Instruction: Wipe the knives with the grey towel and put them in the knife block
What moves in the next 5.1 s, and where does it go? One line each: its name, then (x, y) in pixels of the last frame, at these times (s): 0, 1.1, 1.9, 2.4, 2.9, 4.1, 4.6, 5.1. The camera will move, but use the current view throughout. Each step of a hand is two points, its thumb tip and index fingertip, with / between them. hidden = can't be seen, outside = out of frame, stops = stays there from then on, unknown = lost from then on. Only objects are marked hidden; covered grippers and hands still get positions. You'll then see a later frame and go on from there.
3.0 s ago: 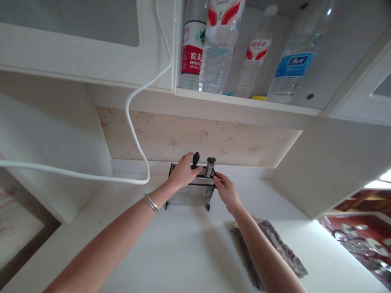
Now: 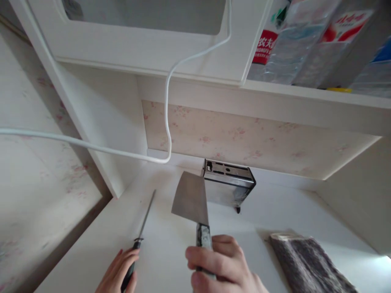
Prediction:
steel cleaver with dark handle: (195, 212) (166, 227) stops
metal knife block with black frame: (227, 184) (227, 184) (227, 184) (219, 178) (194, 166) (184, 161) stops
grey patterned towel: (309, 267) (309, 267) (309, 267) (309, 267) (309, 267) (309, 267) (285, 259) (204, 240)
left hand: (134, 270)/(138, 255) (127, 259)/(131, 246) (182, 200)/(184, 192) (200, 173)/(202, 168) (179, 163)/(179, 157) (170, 205)/(173, 204) (171, 266)/(181, 257) (162, 262)/(175, 258)
right hand: (197, 289)/(187, 286) (159, 271)/(161, 269) (241, 204)/(239, 199) (238, 186)/(244, 177) (209, 174)/(213, 160) (244, 211)/(242, 202) (276, 268)/(276, 256) (198, 251)/(197, 238)

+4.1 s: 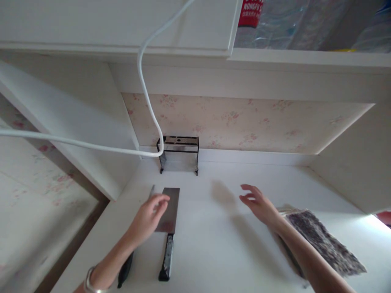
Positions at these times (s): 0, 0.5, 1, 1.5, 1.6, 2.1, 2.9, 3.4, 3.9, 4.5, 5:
grey patterned towel: (319, 243) (284, 234) (206, 230) (202, 235) (204, 236) (203, 230) (197, 230) stops
left hand: (167, 203)/(171, 201) (177, 259)/(185, 249) (168, 257)/(180, 251) (169, 252)/(176, 249) (176, 251)/(182, 249) (183, 226)/(198, 219) (224, 292)/outside outside outside outside outside
right hand: (243, 197)/(241, 188) (277, 244)/(276, 233) (201, 242)/(200, 229) (221, 224)/(219, 227) (226, 222)/(225, 230) (209, 252)/(203, 237) (221, 280)/(222, 292) (222, 284)/outside stops

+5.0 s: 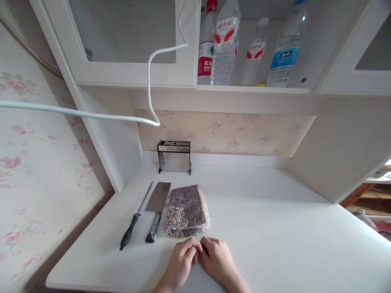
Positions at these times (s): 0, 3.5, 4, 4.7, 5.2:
steel cleaver with dark handle: (157, 206) (157, 206) (157, 206) (167, 209) (185, 203)
grey patterned towel: (186, 211) (186, 211) (186, 211) (190, 229) (230, 210)
right hand: (202, 247)/(201, 253) (212, 175)/(211, 172) (207, 170)/(208, 165) (194, 215)/(193, 211) (239, 221)/(232, 209)

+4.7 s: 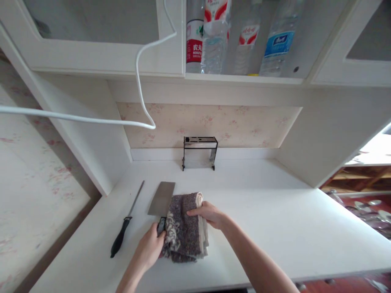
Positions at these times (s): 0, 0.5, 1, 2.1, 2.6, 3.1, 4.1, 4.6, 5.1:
steel cleaver with dark handle: (161, 208) (180, 206) (212, 221) (218, 239) (216, 211) (210, 245) (202, 196) (204, 234) (199, 212)
grey patterned towel: (185, 227) (226, 208) (238, 239) (257, 207) (222, 239) (230, 220) (207, 225) (222, 204) (262, 209)
left hand: (162, 230)/(163, 229) (188, 244)/(184, 239) (217, 274)/(216, 246) (213, 277)/(209, 259) (198, 260)/(206, 269) (194, 262)/(201, 272) (189, 261)/(200, 243) (182, 267)/(199, 254) (197, 242)/(199, 232)
right hand: (189, 214)/(188, 210) (235, 219)/(227, 206) (237, 244)/(228, 239) (255, 204)/(256, 201) (223, 245)/(219, 231) (227, 223)/(227, 209) (202, 235)/(200, 225) (217, 200)/(216, 200) (269, 208)/(266, 204)

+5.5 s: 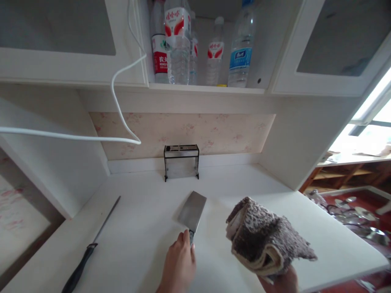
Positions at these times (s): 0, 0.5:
left hand: (189, 246)/(191, 237) (207, 243)/(204, 245)

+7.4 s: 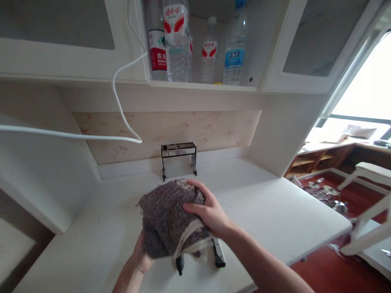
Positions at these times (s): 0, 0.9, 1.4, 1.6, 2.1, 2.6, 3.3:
steel cleaver with dark handle: (216, 246) (216, 246) (203, 217) (202, 205) (218, 123) (190, 123) (191, 124)
grey patterned towel: (174, 218) (256, 211) stops
left hand: (160, 215)/(165, 212) (166, 216)/(168, 220) (168, 216)/(169, 222) (168, 215)/(169, 222) (166, 212)/(168, 221) (164, 209)/(166, 220) (160, 209)/(162, 217)
right hand: (186, 208)/(189, 184) (259, 234)/(259, 221) (227, 244)/(212, 244) (222, 235)/(215, 233) (225, 129)/(223, 135) (203, 113)/(203, 121) (205, 112)/(205, 118)

